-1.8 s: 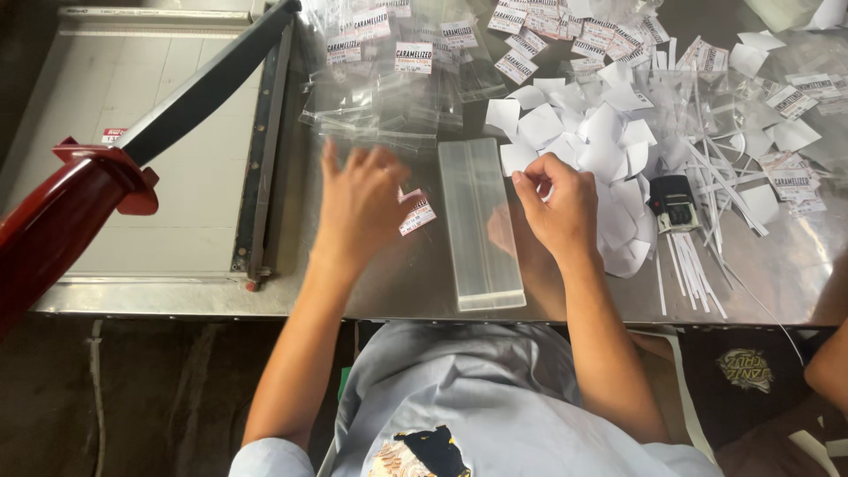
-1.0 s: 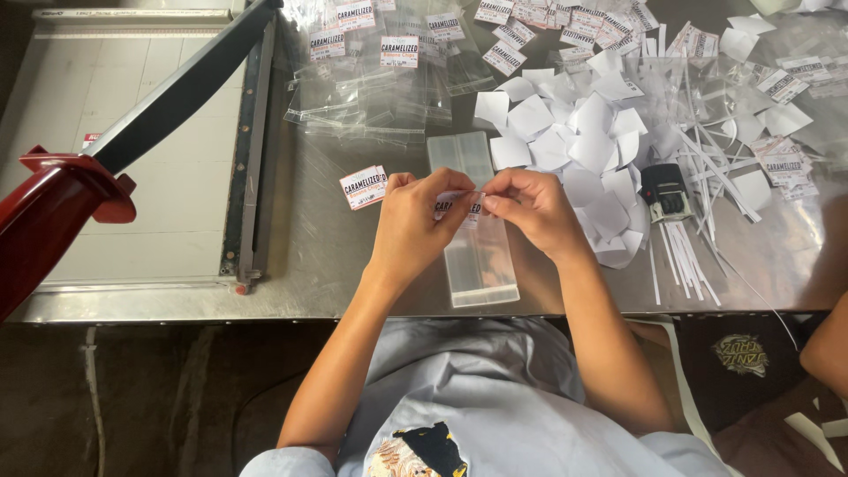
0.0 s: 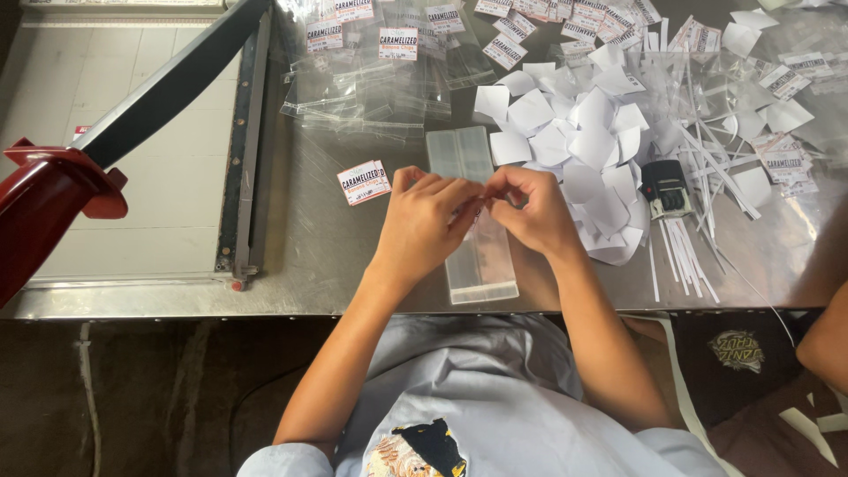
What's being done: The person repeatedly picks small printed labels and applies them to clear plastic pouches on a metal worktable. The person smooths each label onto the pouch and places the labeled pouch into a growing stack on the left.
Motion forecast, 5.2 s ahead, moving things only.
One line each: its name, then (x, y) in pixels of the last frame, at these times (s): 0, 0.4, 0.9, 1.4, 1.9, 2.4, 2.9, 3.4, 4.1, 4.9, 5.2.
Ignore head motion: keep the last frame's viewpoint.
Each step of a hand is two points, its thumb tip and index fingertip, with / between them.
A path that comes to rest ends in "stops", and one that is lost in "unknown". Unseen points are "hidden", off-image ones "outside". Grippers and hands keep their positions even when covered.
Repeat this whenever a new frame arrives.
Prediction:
printed Caramelized label: (474, 203) (494, 196) (485, 187) (473, 206) (473, 215) (471, 213) hidden hidden hidden hidden hidden
printed Caramelized label: (362, 182) (362, 182) (362, 182) (362, 182) (362, 182) (362, 182) (362, 182) (376, 181) (456, 215) (460, 239) (461, 242)
clear plastic pouch: (472, 217) (472, 217) (472, 217) (472, 217) (472, 217) (472, 217) (400, 42) hidden hidden hidden hidden
left hand: (477, 205)/(477, 200) (477, 204)/(476, 199) (470, 190)/(454, 156) (456, 213)/(446, 216) (456, 221)/(448, 218) (490, 304)/(475, 256) (365, 71)/(357, 51) (377, 198)/(360, 172) (456, 220)/(461, 202) (472, 233)/(468, 227) (476, 235)/(472, 231)
right hand: (489, 206)/(487, 202) (547, 173)/(544, 170) (506, 187)/(507, 183) (488, 197)/(501, 200) (487, 197)/(504, 201) (493, 194)/(510, 193) (510, 175)/(522, 180) (504, 181)/(517, 189) (476, 216)/(479, 212) (488, 233)/(488, 228) (488, 229)/(493, 227)

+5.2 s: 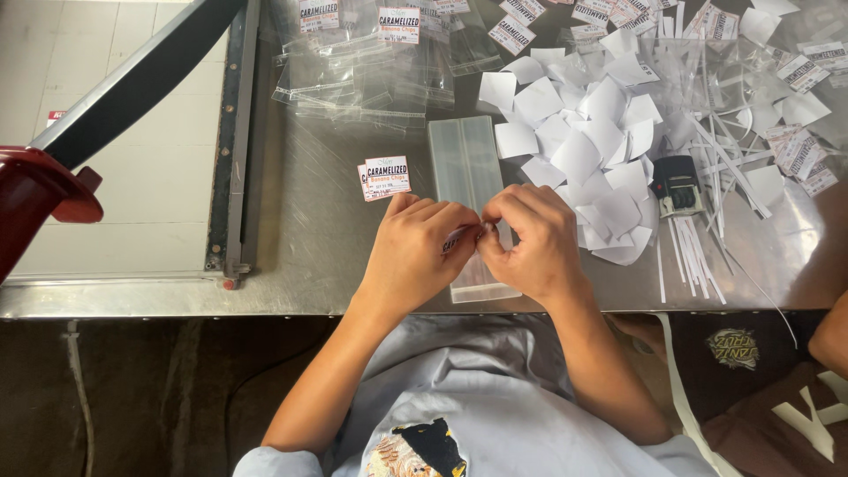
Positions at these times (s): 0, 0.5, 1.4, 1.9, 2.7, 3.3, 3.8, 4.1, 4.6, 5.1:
printed Caramelized label: (460, 240) (491, 210) (474, 201) (473, 206) (414, 102) (359, 7) stops
printed Caramelized label: (387, 176) (387, 176) (387, 176) (387, 176) (387, 176) (389, 175) (400, 155) (398, 159) (403, 159) (459, 149)
clear plastic pouch: (474, 209) (474, 209) (474, 209) (474, 209) (394, 63) (357, 31) stops
left hand: (476, 232)/(472, 228) (462, 222)/(459, 216) (456, 205)/(445, 208) (460, 217)/(451, 198) (366, 104)/(372, 86) (394, 159)/(389, 129) (416, 154)/(413, 134) (414, 150)/(412, 143) (420, 146)/(416, 142) (474, 150)/(467, 142)
right hand: (488, 224)/(494, 223) (575, 160)/(574, 148) (487, 183)/(500, 186) (490, 180)/(505, 182) (492, 162)/(504, 166) (400, 180)/(410, 157) (425, 149)/(422, 147) (429, 151)/(425, 153) (435, 148)/(431, 148) (482, 148)/(484, 143)

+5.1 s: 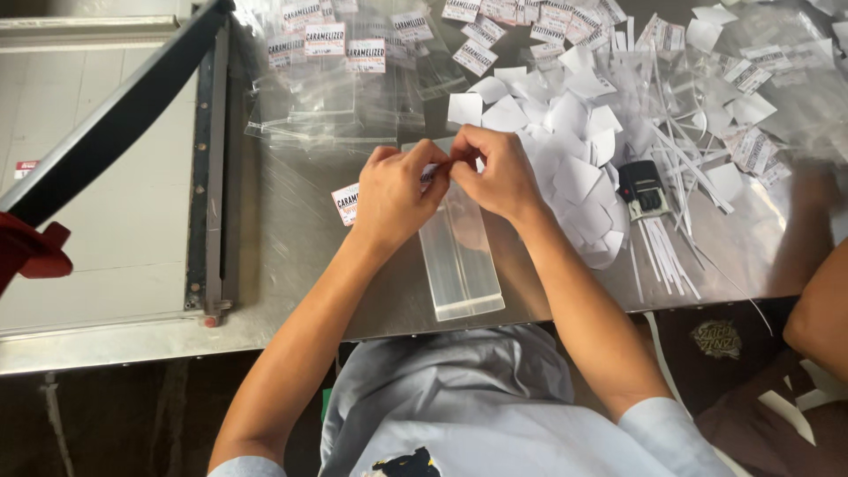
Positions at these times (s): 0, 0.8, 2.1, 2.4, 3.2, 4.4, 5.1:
printed Caramelized label: (435, 170) (444, 157) (453, 212) (451, 212) (443, 215) hidden hidden
printed Caramelized label: (348, 203) (348, 203) (348, 203) (348, 203) (348, 203) (423, 211) (440, 229)
left hand: (450, 169)/(442, 162) (448, 170)/(444, 166) (438, 219)/(427, 226) (440, 223)/(426, 224) (421, 209)/(418, 203) (428, 207)/(421, 199) (452, 220)/(446, 219)
right hand: (458, 166)/(460, 161) (482, 151)/(478, 152) (463, 198)/(477, 200) (459, 203)/(477, 205) (484, 167)/(500, 176) (455, 210)/(456, 205) (463, 220)/(465, 217)

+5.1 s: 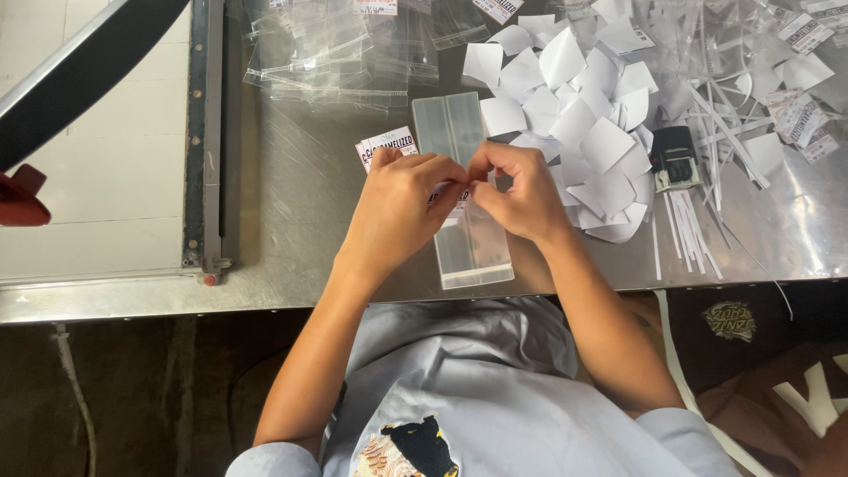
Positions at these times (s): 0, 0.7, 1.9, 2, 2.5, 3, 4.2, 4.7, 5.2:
printed Caramelized label: (450, 196) (486, 163) (462, 185) (461, 186) (460, 186) hidden hidden hidden hidden
printed Caramelized label: (390, 146) (390, 146) (390, 146) (390, 146) (390, 146) (390, 146) (396, 144) (400, 153) (448, 162)
clear plastic pouch: (462, 191) (462, 191) (462, 191) (462, 191) (462, 191) (320, 12) hidden hidden hidden
left hand: (463, 186)/(457, 185) (458, 168)/(456, 163) (444, 184)/(434, 189) (445, 186)/(433, 187) (479, 292)/(468, 229) (274, 50)/(281, 28) (411, 127)/(403, 124) (412, 142)/(409, 130) (426, 148)/(418, 142)
right hand: (475, 187)/(476, 183) (558, 131)/(559, 127) (469, 170)/(485, 178) (470, 170)/(486, 179) (488, 150)/(503, 159) (448, 157)/(446, 143) (428, 128)/(425, 128) (429, 138)/(431, 135) (533, 108)/(532, 110)

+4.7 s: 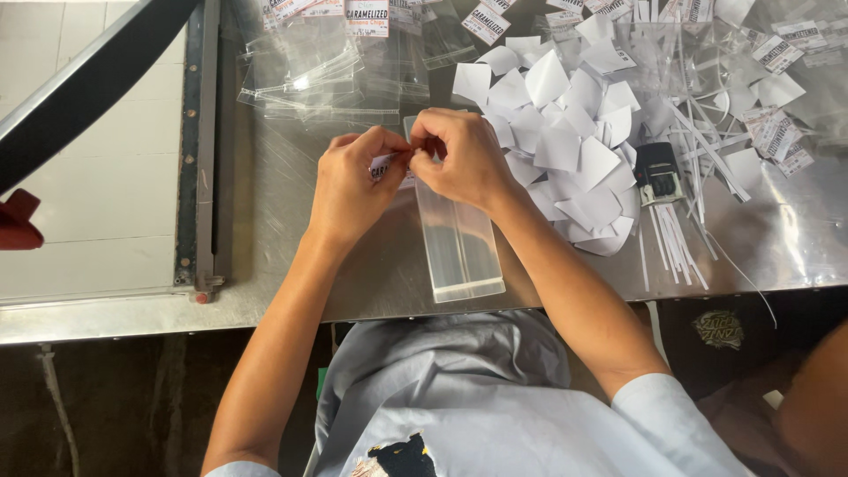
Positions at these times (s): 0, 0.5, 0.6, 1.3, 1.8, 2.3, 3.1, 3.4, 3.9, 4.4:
printed Caramelized label: (392, 167) (439, 177) (452, 195) (460, 215) (468, 141) (454, 194) (453, 194) (449, 197) hidden hidden
printed Caramelized label: hidden hidden hidden (365, 161) (365, 161) (365, 161) (365, 161) (365, 161) (365, 161) (420, 162)
left hand: (404, 157)/(401, 145) (418, 163)/(410, 158) (428, 175)/(423, 171) (454, 176)/(453, 180) (453, 157)/(436, 160) (441, 203)/(427, 214) (478, 298)/(449, 246) (437, 231)/(433, 216) (374, 142)/(356, 123) (425, 171)/(416, 144)
right hand: (421, 153)/(423, 150) (522, 125)/(521, 126) (531, 137)/(527, 137) (574, 120)/(585, 99) (497, 140)/(498, 143) (465, 182)/(479, 184) (479, 160)/(494, 167) (480, 150)/(495, 159) (474, 156)/(488, 163) (453, 174)/(461, 166)

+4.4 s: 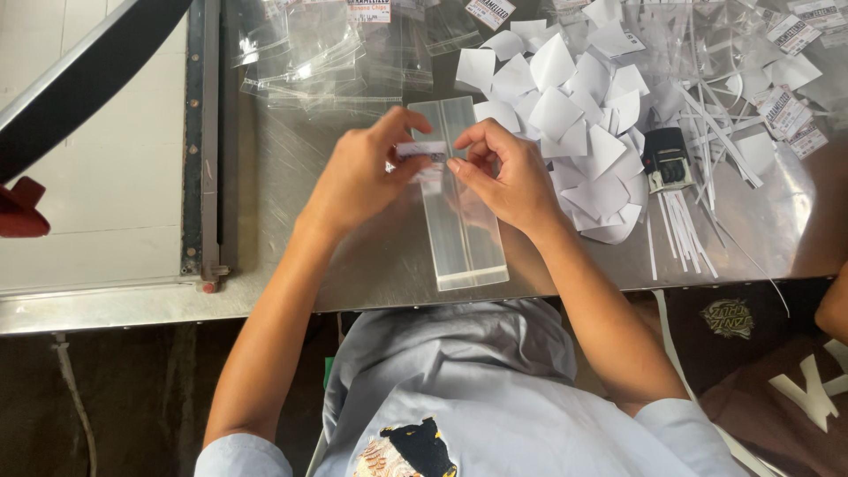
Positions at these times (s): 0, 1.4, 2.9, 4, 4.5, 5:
printed Caramelized label: (420, 150) (455, 164) (450, 181) (447, 179) (366, 96) (282, 10)
printed Caramelized label: hidden (368, 155) (368, 155) (368, 155) (368, 155) (388, 152)
clear plastic pouch: (457, 195) (457, 195) (457, 195) (451, 192) (216, 1) (302, 40)
left hand: (426, 160)/(417, 133) (457, 182)/(456, 177) (441, 183)/(428, 188) (408, 199)/(412, 193) (191, 74)/(186, 80) (386, 148)/(381, 124)
right hand: (455, 162)/(463, 154) (479, 176)/(475, 178) (463, 163)/(475, 165) (461, 139)/(468, 139) (404, 139)/(404, 118) (401, 160)/(411, 139)

